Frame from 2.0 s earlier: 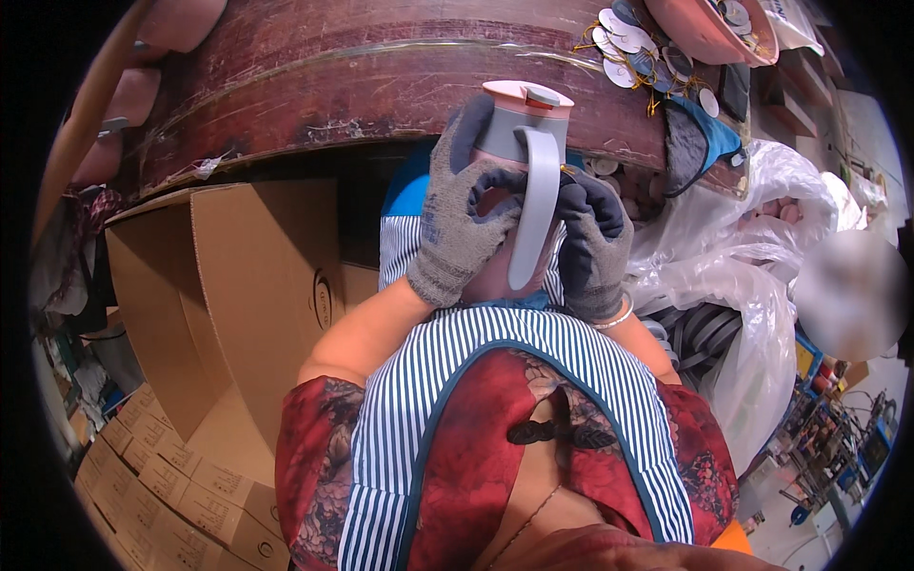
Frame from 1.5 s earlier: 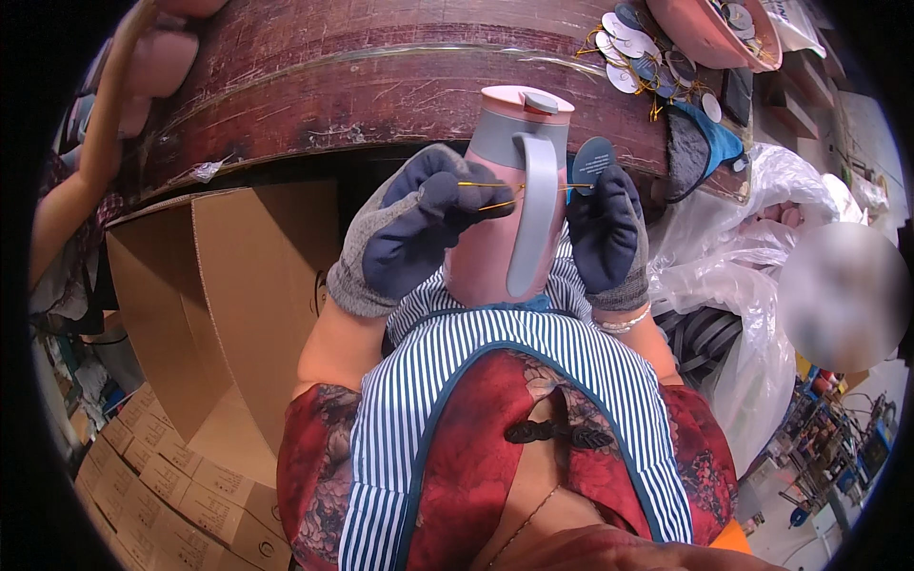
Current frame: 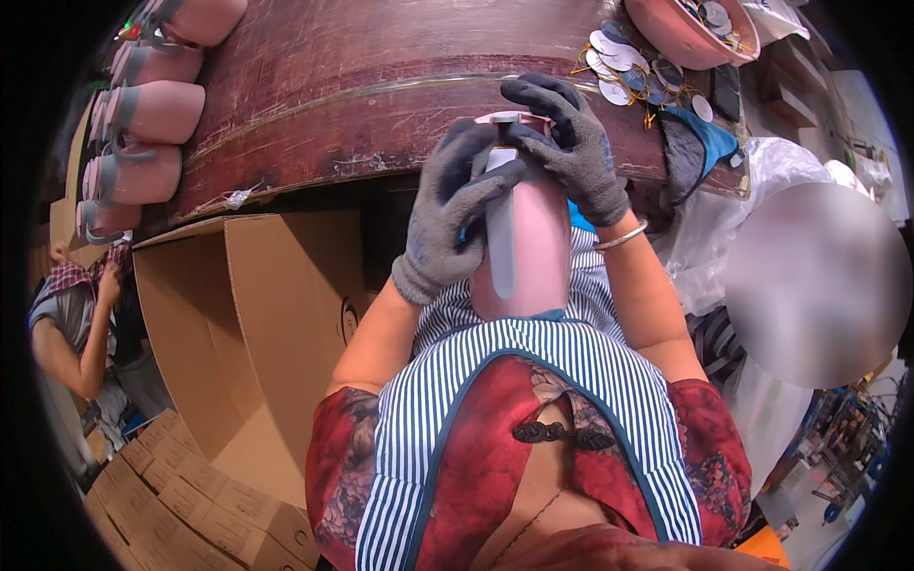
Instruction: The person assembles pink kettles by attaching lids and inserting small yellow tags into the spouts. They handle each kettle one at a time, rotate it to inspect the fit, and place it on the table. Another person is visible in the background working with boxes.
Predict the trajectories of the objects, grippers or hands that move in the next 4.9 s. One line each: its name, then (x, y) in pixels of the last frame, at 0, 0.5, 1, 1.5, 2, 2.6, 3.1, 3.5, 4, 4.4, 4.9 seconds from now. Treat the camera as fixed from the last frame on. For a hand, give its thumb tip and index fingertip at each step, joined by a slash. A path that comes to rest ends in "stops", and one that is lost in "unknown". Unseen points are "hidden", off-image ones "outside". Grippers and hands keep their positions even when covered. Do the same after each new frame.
pink kettle with grey handle: (523, 228) (380, 204) (186, 142) (178, 118) stops
pink kettle with grey handle: hidden outside outside outside outside outside (407, 32) (527, 167) (511, 263) (526, 269) (515, 257)
pink kettle lid: hidden hidden hidden hidden hidden (644, 204) (554, 96) (671, 78) (620, 243) (641, 264) (620, 222)
left hand: (489, 203)/(503, 152) (307, 215)/(268, 188) (164, 125)/(149, 109) (159, 122)/(151, 87) outside outside outside (481, 96)/(478, 79) (472, 189)/(469, 166) (492, 195)/(486, 172) (494, 194)/(479, 175)
right hand: (511, 139)/(512, 87) (612, 197)/(617, 165) (638, 233)/(637, 227) (604, 235)/(610, 228) (622, 227)/(632, 207) (670, 219)/(666, 167) (556, 133)/(553, 79) (675, 136)/(725, 62) (632, 321)/(632, 200) (631, 323)/(631, 198) (606, 314)/(620, 179)

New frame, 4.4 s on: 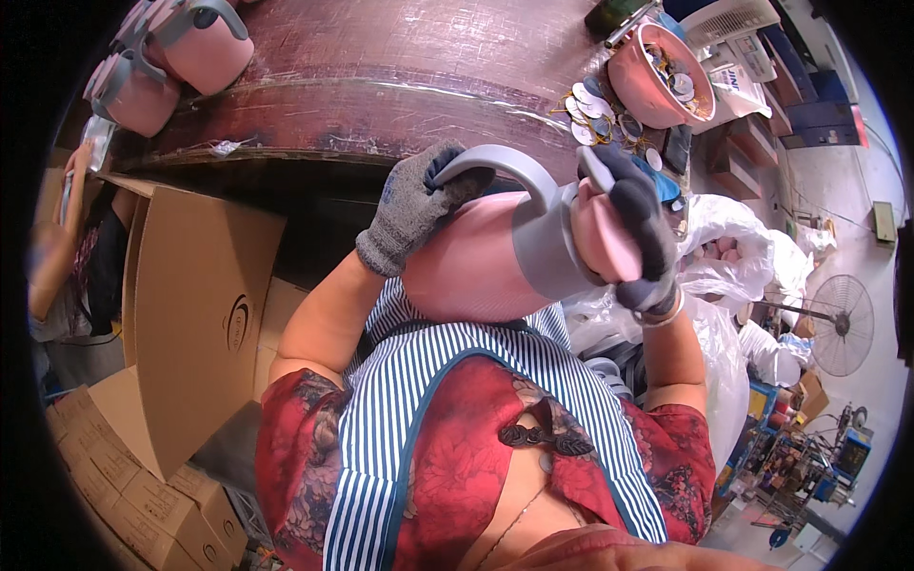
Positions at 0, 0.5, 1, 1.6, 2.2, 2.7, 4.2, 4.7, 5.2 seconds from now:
pink kettle with grey handle: (493, 254) (484, 244) (507, 221) (510, 262) (482, 225) (482, 218) (490, 201) (478, 198) (475, 226)
pink kettle lid: (606, 233) (583, 214) (600, 227) (602, 250) (489, 128) (485, 134) (498, 111) (465, 118) (488, 127)
round tag with yellow string: hidden hidden hidden hidden hidden (624, 175) (500, 140) (413, 105) (470, 177)
left hand: (478, 182)/(474, 165) (477, 184)/(466, 168) (520, 229)/(520, 202) (493, 235)/(489, 213) (456, 208)/(461, 206) (458, 236)/(475, 207) (479, 160)/(488, 119) (406, 115)/(428, 90) (472, 169)/(482, 142)
right hand: (594, 287)/(601, 180) (566, 293)/(587, 181) (587, 224)/(591, 172) (596, 358)/(574, 250) (649, 152)/(660, 145) (647, 179)/(638, 168) (509, 147)/(534, 95) (451, 192)/(475, 103) (493, 150)/(515, 114)

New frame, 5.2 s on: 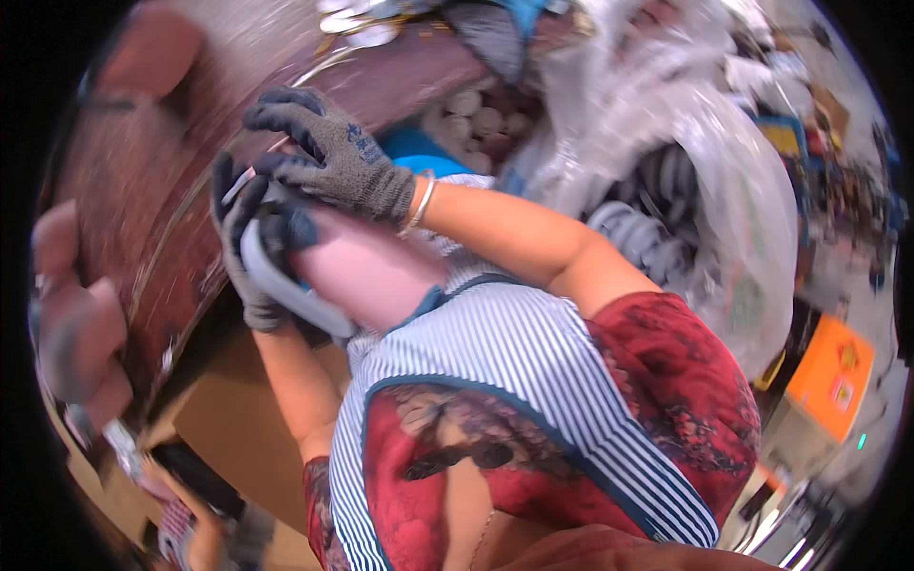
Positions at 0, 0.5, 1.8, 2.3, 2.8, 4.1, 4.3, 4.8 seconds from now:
pink kettle with grey handle: (343, 257) (313, 257) (320, 227) (280, 251) (201, 295) (90, 292) stops
round tag with yellow string: (293, 226) hidden (213, 283) (160, 366) (143, 374) (55, 277) stops
grey round kettle base: hidden (644, 249) (375, 200) (386, 151) hidden hidden hidden hidden
pink kettle with grey handle: (149, 54) (149, 54) (149, 54) (149, 54) (149, 54) (199, 220) (230, 261) (344, 239)
left hand: (285, 220)/(272, 180) (229, 245)/(210, 225) (206, 301)/(217, 286) (180, 379)/(164, 356) (152, 346)/(119, 332) (140, 361)/(142, 314) (179, 398)/(163, 353) (342, 319)/(276, 299)
right hand: (284, 179)/(265, 124) (644, 238)/(643, 207) (430, 307)/(374, 181) (421, 199)/(355, 122) (366, 177)/(336, 200) (505, 127)/(508, 113) (492, 143)/(490, 133) (574, 130)/(560, 117)

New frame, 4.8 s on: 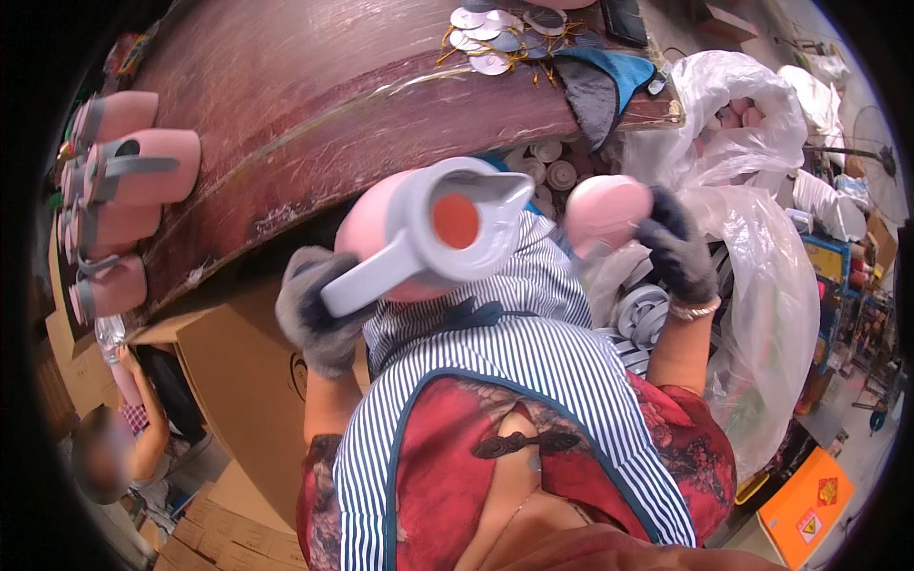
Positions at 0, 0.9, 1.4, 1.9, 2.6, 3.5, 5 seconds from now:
pink kettle with grey handle: (414, 233) (403, 286) (408, 272) (405, 273) (445, 232) (447, 251) (406, 252)
pink kettle lid: (607, 213) (490, 164) (469, 218) (464, 234) (512, 159) (447, 149) (378, 153)
left hand: (386, 296)/(338, 257) (389, 282)/(358, 252) (396, 264)/(370, 234) (395, 267)/(369, 232) (501, 261)/(468, 227) (457, 256)/(431, 220) (354, 228)/(369, 213)
right hand: (632, 209)/(625, 194) (499, 142)/(494, 106) (471, 272)/(433, 182) (473, 279)/(433, 205) (502, 167)/(477, 122) (451, 156)/(435, 127) (453, 205)/(438, 172)

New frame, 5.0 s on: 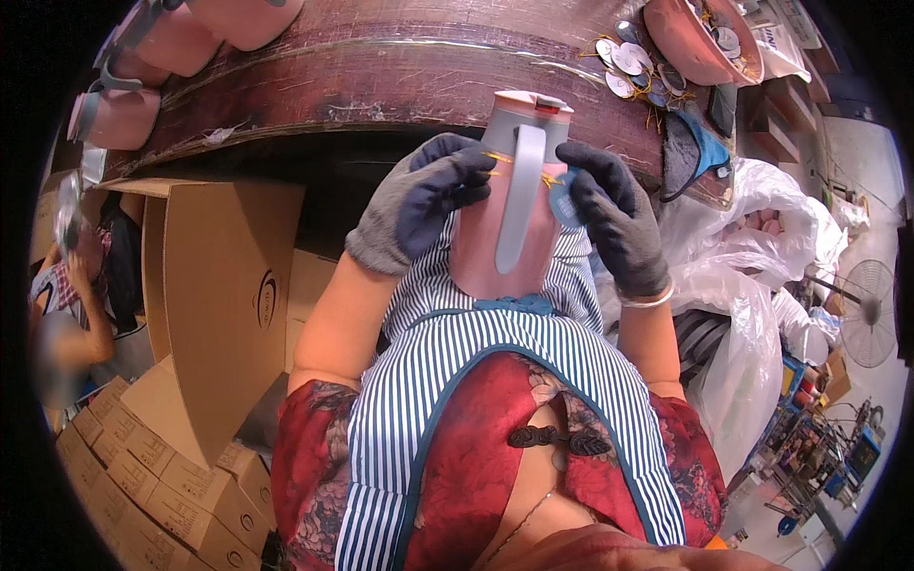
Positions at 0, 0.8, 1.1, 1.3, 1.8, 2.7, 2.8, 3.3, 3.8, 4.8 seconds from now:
pink kettle with grey handle: (510, 204) (514, 181) (490, 174) (487, 175) (485, 187) (476, 195) (463, 201) (487, 211) (413, 190) (511, 192)
pink kettle lid: (533, 103) (546, 45) (512, 23) (508, 21) (512, 49) (516, 121) hidden hidden hidden hidden
round tag with yellow string: (567, 200) (534, 133) (457, 89) (442, 88) (440, 152) (490, 106) (470, 112) (402, 106) (343, 106) hidden
grey round kettle base: hidden hidden hidden hidden hidden (631, 366) (645, 354) (582, 228) (572, 223) (645, 215)
left hand: (467, 156)/(485, 151) (510, 137)/(546, 101) (432, 83)/(456, 58) (423, 84)/(451, 62) (408, 87)/(403, 52) (445, 112)/(458, 75) (444, 112)/(453, 74) (460, 135)/(472, 96) (332, 142)/(326, 118) (349, 129)/(339, 110)
right hand: (581, 183)/(571, 149) (550, 122)/(551, 41) (502, 166)/(496, 90) (488, 164)/(485, 86) (481, 183)/(482, 123) (647, 358)/(656, 340) (661, 355)/(669, 339) (557, 253)/(584, 223) (559, 232)/(585, 201) (596, 247)/(619, 174)

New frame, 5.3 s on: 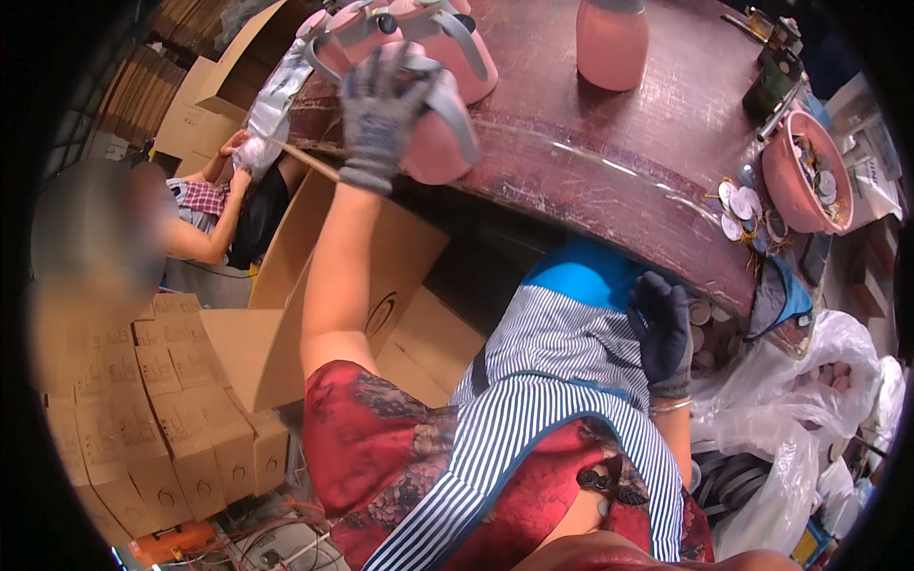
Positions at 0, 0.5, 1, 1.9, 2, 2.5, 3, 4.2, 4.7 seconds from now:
pink kettle with grey handle: (428, 128) (387, 87) (358, 91) (382, 73) stops
pink kettle lid: hidden (378, 46) (332, 44) (350, 33) (350, 33) (350, 33) hidden hidden hidden
pink kettle with grey handle: (611, 43) (611, 43) (611, 43) (683, 177) (694, 201) (655, 297) (631, 305) (676, 330) (620, 334)
pink kettle lid: hidden hidden hidden hidden hidden hidden hidden (725, 306) (683, 332)
left hand: (412, 106)/(431, 68) (413, 80)/(425, 63) (342, 105)/(335, 103) (605, 197)/(599, 134) (626, 222)/(619, 154) (581, 281)/(572, 177) (567, 239)/(573, 217) (632, 315)/(637, 263) (615, 312)/(630, 266)
right hand: (682, 294)/(653, 279) (665, 315)/(644, 300) (671, 235)/(670, 209) (720, 255)/(702, 236) (711, 267)/(695, 250) (715, 312)/(721, 281) (689, 356)/(691, 332) (721, 366)/(743, 336) (669, 379)/(676, 290)

